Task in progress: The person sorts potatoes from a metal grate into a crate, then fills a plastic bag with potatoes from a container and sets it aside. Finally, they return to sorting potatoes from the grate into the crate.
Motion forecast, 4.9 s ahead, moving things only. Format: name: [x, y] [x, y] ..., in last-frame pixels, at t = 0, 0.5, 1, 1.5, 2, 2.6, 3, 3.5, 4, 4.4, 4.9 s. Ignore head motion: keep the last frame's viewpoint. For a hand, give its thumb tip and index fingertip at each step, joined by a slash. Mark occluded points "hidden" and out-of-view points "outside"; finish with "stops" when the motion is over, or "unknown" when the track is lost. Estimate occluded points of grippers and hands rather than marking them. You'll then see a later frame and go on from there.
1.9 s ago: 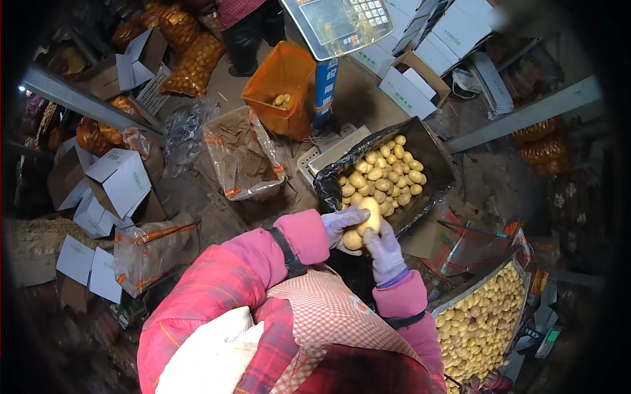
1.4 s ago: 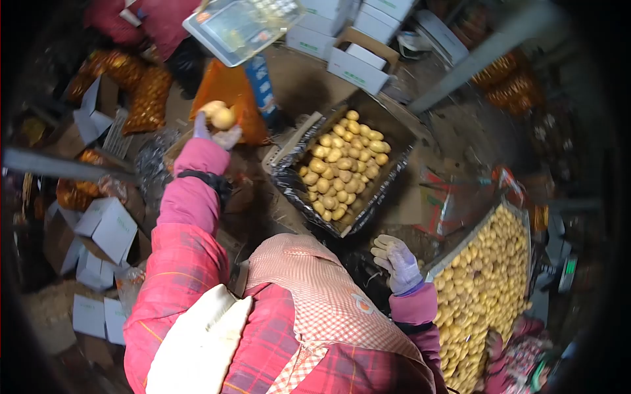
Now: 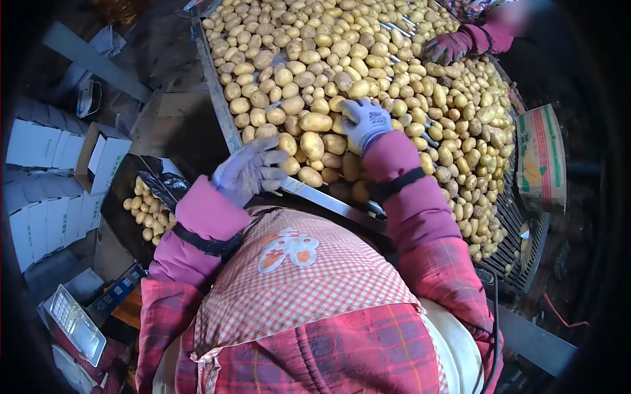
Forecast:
large oval potato: [341, 121] [369, 111] [354, 104] [330, 78] hidden hidden hidden hidden hidden hidden hidden
oblong yellow potato: [312, 145] [321, 143] [325, 115] [285, 126] [274, 131] [247, 145] [264, 141] [269, 137] [272, 134] [262, 139] [203, 261]
long yellow potato: hidden hidden hidden hidden [344, 59] [263, 114] [285, 108] [296, 103] [299, 93] [278, 102] [178, 251]
dark muddy potato: hidden hidden hidden hidden hidden hidden hidden hidden hidden [442, 69] [280, 99]
left hand: [251, 145]/[277, 142] [328, 153]/[334, 128] [328, 100]/[331, 101] [270, 95]/[298, 96] [268, 102]/[285, 106] [274, 124]/[272, 113] [267, 112]/[283, 106] [274, 104]/[291, 99] [274, 99]/[290, 94] [278, 112]/[283, 98] [173, 249]/[187, 231]
right hand: [347, 120]/[349, 102] [396, 98]/[371, 95] [378, 99]/[360, 88] [398, 122]/[398, 112] [375, 67]/[377, 60] [400, 79]/[408, 71] [420, 76]/[432, 66] [395, 96]/[394, 82] [430, 68]/[441, 70] [440, 66]/[435, 64] [294, 73]/[283, 94]

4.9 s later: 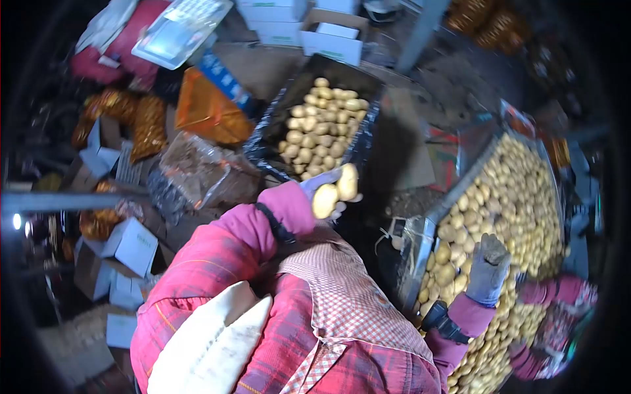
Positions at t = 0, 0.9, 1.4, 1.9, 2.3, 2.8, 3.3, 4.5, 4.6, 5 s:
long yellow potato: [347, 181] [150, 118] hidden hidden hidden hidden hidden hidden hidden hidden
dark muddy potato: [491, 248] [344, 215] [261, 192] [280, 209] [362, 236] hidden hidden hidden hidden hidden
handful of yellow potatoes: hidden hidden hidden hidden hidden [454, 282] [477, 267] [373, 136] [322, 110] hidden
left hand: [335, 168]/[354, 179] [180, 119]/[193, 120] [208, 229]/[206, 218] [167, 198]/[174, 195] [247, 149]/[255, 152] [448, 246]/[455, 235] [478, 276]/[477, 261] [372, 105]/[389, 126] [326, 92]/[328, 101] [449, 245]/[461, 239]
right hand: [510, 254]/[496, 251] [354, 212]/[349, 203] [257, 193]/[261, 185] [278, 213]/[279, 205] [371, 229]/[368, 217] [469, 323]/[470, 323] [476, 321]/[483, 317] [467, 261]/[476, 254] [465, 261]/[474, 253] [461, 273]/[470, 264]

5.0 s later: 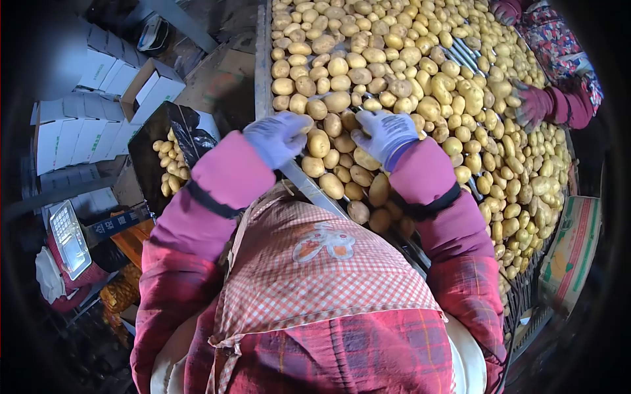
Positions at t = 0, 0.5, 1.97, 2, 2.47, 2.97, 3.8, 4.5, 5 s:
round yellow potato: [352, 120] [388, 120] hidden hidden hidden hidden hidden hidden hidden
oval tan potato: hidden [365, 151] [365, 151] [365, 151] [359, 143] [312, 157] [211, 183] hidden hidden
round tan potato: hidden hidden hidden hidden hidden hidden hidden [344, 97] [337, 120]
oval yellow potato: hidden hidden hidden hidden hidden hidden hidden [409, 153] [385, 170]
left hand: [301, 139]/[307, 118] [330, 145]/[315, 124] [327, 155]/[332, 126] [353, 164]/[361, 134] [368, 150]/[364, 133] [293, 121]/[325, 126] [195, 160]/[219, 170] [346, 106]/[345, 89] [347, 118]/[352, 95]
right hand: [360, 135]/[362, 115] [418, 110]/[382, 106] [393, 180]/[398, 150] [393, 176]/[397, 146] [419, 143]/[423, 123] [380, 187]/[382, 178] [371, 120]/[372, 114] [425, 155]/[436, 139] [384, 184]/[400, 146]

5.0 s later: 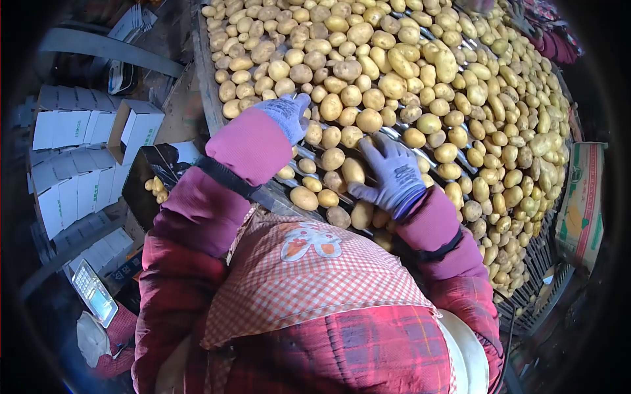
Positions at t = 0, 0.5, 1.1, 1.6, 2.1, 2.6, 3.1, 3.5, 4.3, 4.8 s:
round tan potato: [283, 139] [274, 180] [284, 203] [281, 189] [246, 204] [187, 227] hidden hidden hidden hidden
oval yellow potato: [353, 172] [338, 169] [329, 154] [326, 159] [238, 173] [171, 209] hidden hidden hidden hidden
small yellow potato: hidden hidden hidden hidden [266, 174] [190, 197] hidden hidden hidden hidden
round golden potato: hidden hidden hidden hidden hidden hidden [230, 208] [230, 208] [234, 235] [241, 228]
large yellow potato: hidden hidden hidden hidden hidden hidden hidden [362, 124] [355, 117] [347, 144]
left hand: [302, 125]/[303, 98] [260, 150]/[291, 147] [286, 185]/[309, 156] [286, 181]/[303, 156] [249, 190]/[257, 150] [155, 207]/[178, 184] [160, 183]/[168, 168] [273, 178]/[301, 169] [254, 179]/[280, 164] [259, 179]/[283, 166]
right hand: [355, 188]/[364, 142] [340, 189]/[345, 148] [329, 172]/[340, 147] [318, 182]/[319, 142] [285, 184]/[279, 138] [379, 133]/[377, 115] [360, 133]/[356, 114] [360, 139]/[357, 116] [356, 140]/[352, 105] [368, 160]/[357, 134]

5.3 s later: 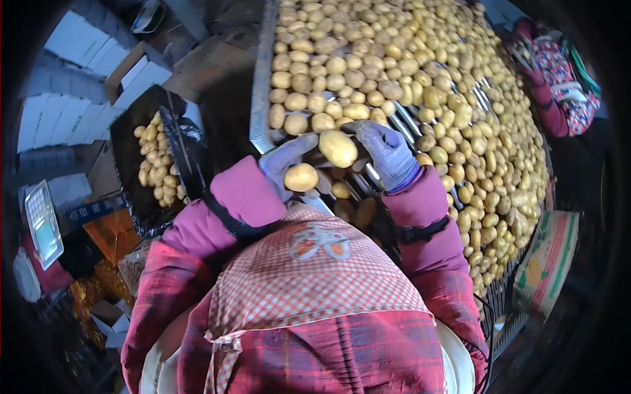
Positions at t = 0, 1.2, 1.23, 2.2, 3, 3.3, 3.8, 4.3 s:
large yellow potato: [337, 148] [157, 175] [159, 176] hidden hidden hidden hidden hidden
left hand: [314, 163]/[331, 142] [150, 181]/[151, 165] [152, 182]/[153, 165] [326, 193]/[339, 184] [313, 155]/[323, 152] [313, 160]/[323, 155] [327, 164]/[331, 155] [330, 156]/[326, 144]
right hand: [362, 131]/[351, 126] [407, 196]/[414, 177] [406, 197]/[414, 177] [393, 182]/[390, 175] [354, 201]/[354, 182] [367, 188]/[379, 166] [429, 176]/[450, 163] [428, 170]/[451, 158]

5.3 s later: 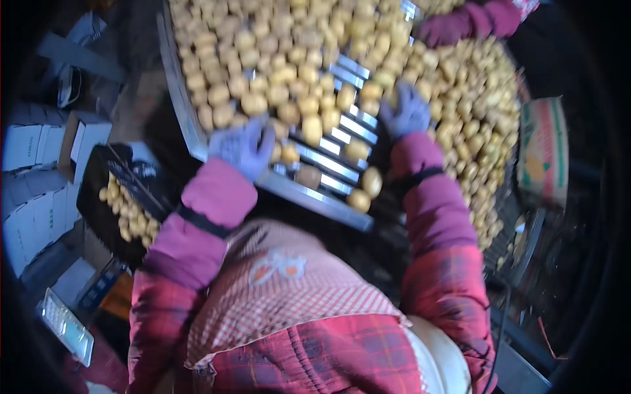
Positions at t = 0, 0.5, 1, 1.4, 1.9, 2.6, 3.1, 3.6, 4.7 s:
pair of oblong potatoes: hidden hidden hidden hidden hidden [323, 135] [314, 130] [223, 138] [243, 140]
left hand: [269, 135]/[263, 126] [272, 134]/[261, 125] [271, 134]/[261, 129] [271, 133]/[261, 127] [273, 135]/[263, 128] [272, 146]/[266, 125] [284, 144]/[275, 121] [197, 108]/[237, 103] [223, 109]/[257, 109]
right hand: [382, 102]/[400, 81] [380, 107]/[400, 95] [415, 154]/[440, 159] [392, 160]/[406, 157] [375, 158]/[374, 156] [315, 127]/[326, 121] [338, 104]/[303, 112] [363, 63]/[360, 48] [430, 93]/[426, 88]

